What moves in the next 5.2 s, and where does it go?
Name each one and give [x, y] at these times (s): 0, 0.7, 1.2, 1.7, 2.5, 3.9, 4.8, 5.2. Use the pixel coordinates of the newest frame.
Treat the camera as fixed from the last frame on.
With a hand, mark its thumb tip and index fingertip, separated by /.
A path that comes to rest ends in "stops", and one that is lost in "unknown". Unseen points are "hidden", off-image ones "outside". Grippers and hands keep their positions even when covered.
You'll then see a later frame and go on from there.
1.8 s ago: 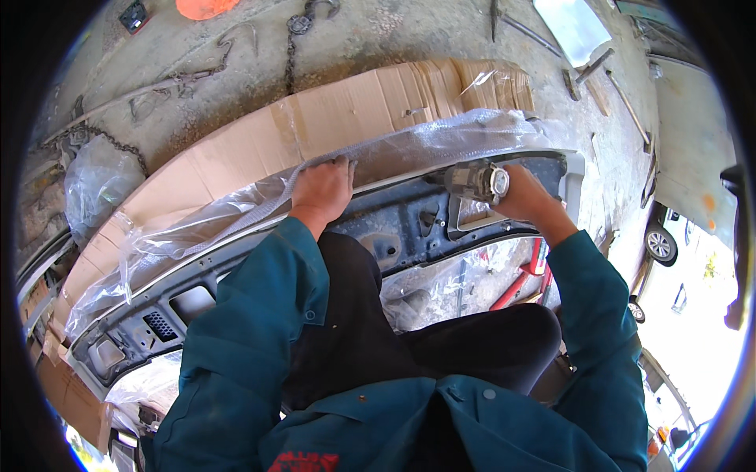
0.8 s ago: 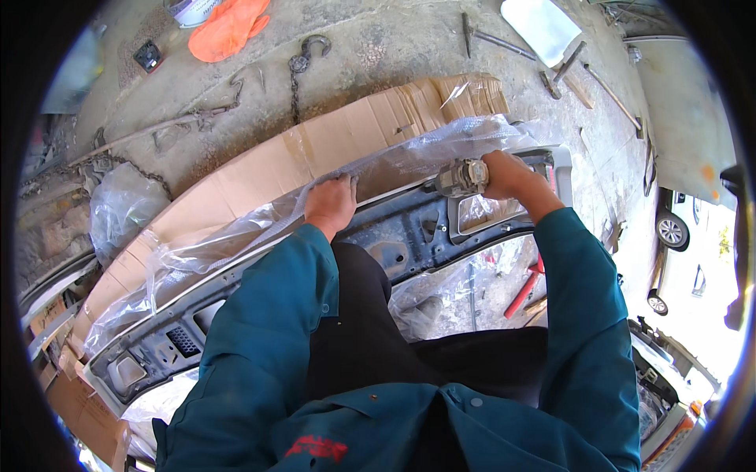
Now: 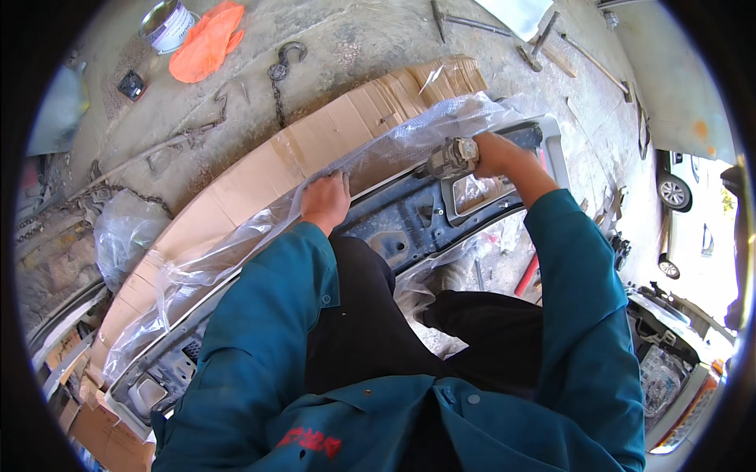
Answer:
cordless impact wrench: [456, 158] [498, 256] [500, 270] [512, 269] [526, 264] [543, 242] [552, 200] [551, 204]
long white bumper with black backing: [313, 254] [357, 238] [384, 240] [384, 240] [384, 240] [405, 254] stops
left hand: [345, 177]/[338, 181] [333, 171]/[331, 174] [459, 217]/[465, 216] [482, 210]/[487, 209] [519, 202]/[523, 202] [459, 153]/[442, 141] stops
right hand: [474, 171]/[470, 157] [503, 272]/[505, 263] [491, 285]/[494, 268] [496, 281]/[500, 262] [511, 272]/[506, 262] [530, 242]/[523, 235] [538, 190]/[537, 193] [536, 196]/[535, 199]

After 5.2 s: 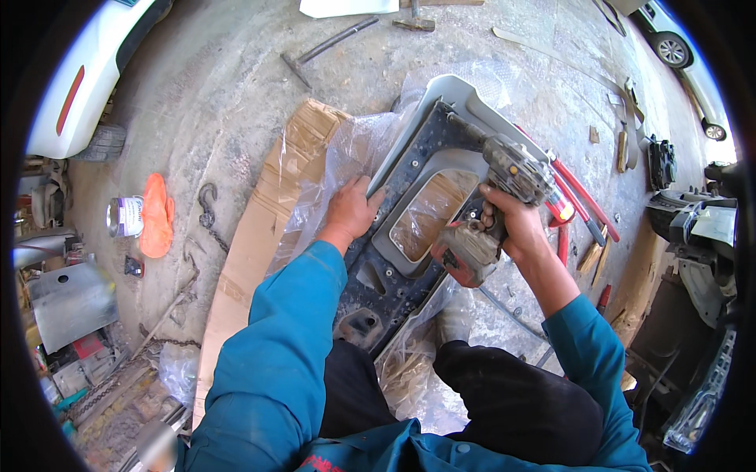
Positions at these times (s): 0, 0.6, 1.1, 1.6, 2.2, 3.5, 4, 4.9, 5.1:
cordless impact wrench: [510, 183] [580, 230] [725, 338] hidden hidden [388, 134] [339, 158] [342, 163] [346, 166]
long white bumper with black backing: [352, 333] [349, 351] [365, 465] [365, 465] [365, 465] [365, 465] [365, 465] [425, 322] [422, 324]
left hand: [382, 191]/[369, 187] [367, 200]/[348, 202] [250, 394]/[232, 399] [119, 380]/[119, 371] [70, 92]/[68, 106] outside [406, 81]/[406, 81] [401, 93]/[408, 94] [402, 93]/[407, 95]
right hand: [483, 189]/[486, 191] [567, 247]/[546, 239] unknown

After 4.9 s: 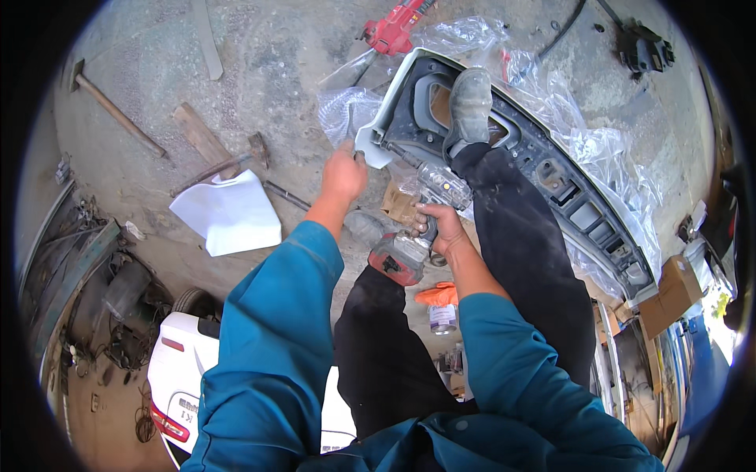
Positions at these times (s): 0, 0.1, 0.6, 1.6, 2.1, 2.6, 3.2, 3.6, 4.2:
cordless impact wrench: [437, 198] [439, 196] [445, 188] [444, 194] [447, 185] [452, 185] [453, 180] stops
long white bumper with black backing: [562, 191] [563, 193] [556, 185] [548, 175] [547, 168] [542, 156] [548, 158] [546, 154] [543, 151]
left hand: [360, 155]/[352, 143] [360, 156]/[354, 144] [363, 151]/[358, 147] [367, 154]/[364, 148] [366, 157]/[365, 150] [371, 151]/[364, 142] [374, 145]/[360, 136] [382, 151]/[379, 136] [386, 154]/[385, 138]
right hand: [419, 205]/[413, 205] [420, 203]/[413, 203] [425, 198]/[424, 195] [417, 206]/[421, 201] [427, 202]/[425, 194] [433, 192]/[430, 189] stops

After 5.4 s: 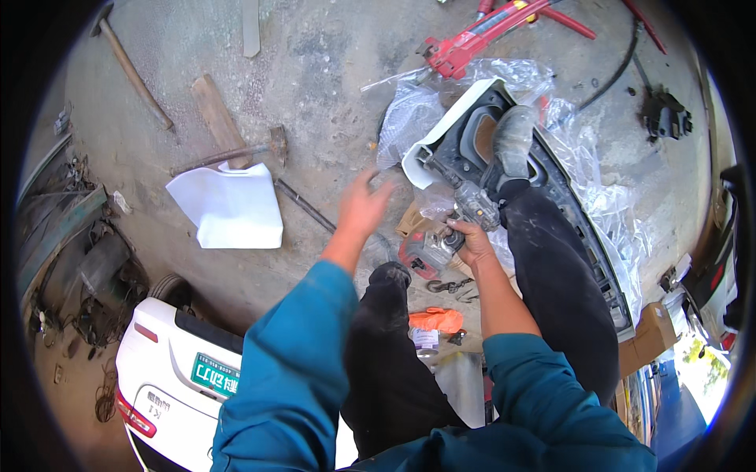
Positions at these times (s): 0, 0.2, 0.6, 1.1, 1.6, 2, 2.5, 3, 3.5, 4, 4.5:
cordless impact wrench: [468, 212] [478, 232] [464, 306] outside [492, 414] [486, 409] [466, 412] [501, 395] [528, 334] [527, 284] [521, 278]
left hand: [394, 184]/[378, 175] [320, 282]/[317, 282] [311, 385]/[305, 381] [239, 377]/[236, 369] [265, 413]/[270, 411] [274, 412]/[280, 410] [286, 396]/[282, 394] [252, 373]/[253, 366] [338, 407]/[335, 405] [482, 229]/[468, 224] [594, 154]/[588, 143]
right hand: [450, 221]/[448, 213] [452, 234]/[452, 230] [443, 315]/[436, 313] outside/[523, 468] [508, 412]/[506, 409] [503, 411]/[501, 411] [484, 416]/[481, 419] [505, 397]/[504, 396] [529, 348]/[530, 340] [518, 295]/[526, 291] [524, 273]/[539, 269]

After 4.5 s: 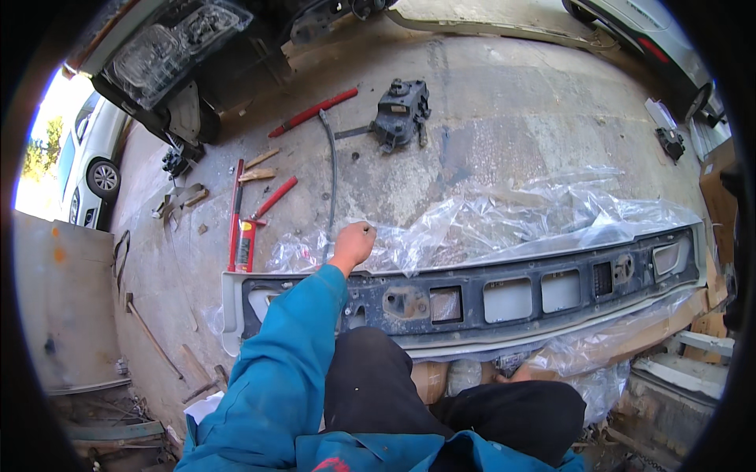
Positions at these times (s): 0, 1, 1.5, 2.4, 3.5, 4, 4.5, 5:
cordless impact wrench: [519, 381] [499, 380] [501, 376] [507, 361] stops
black fog lamp housing: [400, 113] [399, 115] [398, 177] [294, 297] [276, 323] [314, 339] [300, 314] [262, 297]
left hand: [373, 229]/[369, 229] [399, 160]/[380, 159] [372, 208]/[367, 224] [244, 348]/[257, 345] [242, 311]/[246, 309] [320, 409]/[323, 397] [345, 385]/[341, 375] [340, 347]/[342, 340]
right hand: [497, 377]/[521, 357] [493, 387]/[518, 370] [495, 383]/[521, 365] [387, 235]/[381, 245] [325, 322]/[344, 288] [337, 241]/[336, 247] [299, 230]/[297, 225] [257, 302]/[262, 249]

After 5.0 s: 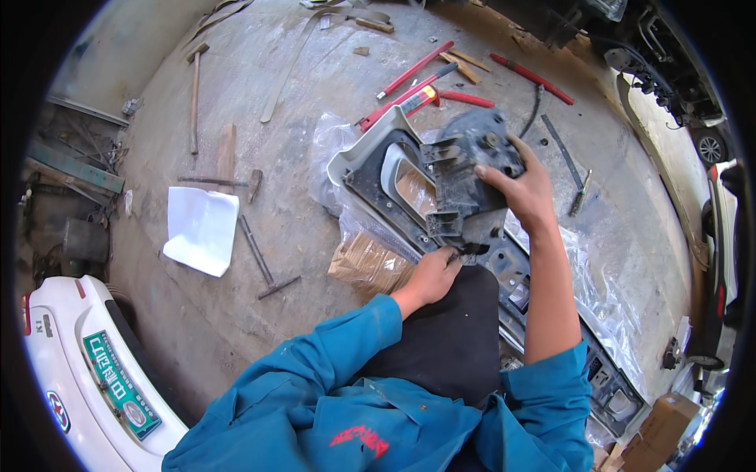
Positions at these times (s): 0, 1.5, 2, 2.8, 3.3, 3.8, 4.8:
black fog lamp housing: [472, 171] [440, 211] [435, 204] [433, 208] [422, 206] [435, 198] [443, 202]
left hand: [460, 262]/[459, 257] [399, 194]/[429, 168] [401, 194]/[415, 169] [417, 197]/[400, 166] [399, 211]/[385, 182] [417, 185]/[398, 160] [421, 187]/[402, 159]
right hand: [481, 174]/[507, 143] [491, 263]/[498, 261] [491, 259]/[494, 257] [462, 241]/[459, 239] [456, 240]/[458, 237] [457, 231]/[462, 221] [479, 232]/[480, 229]

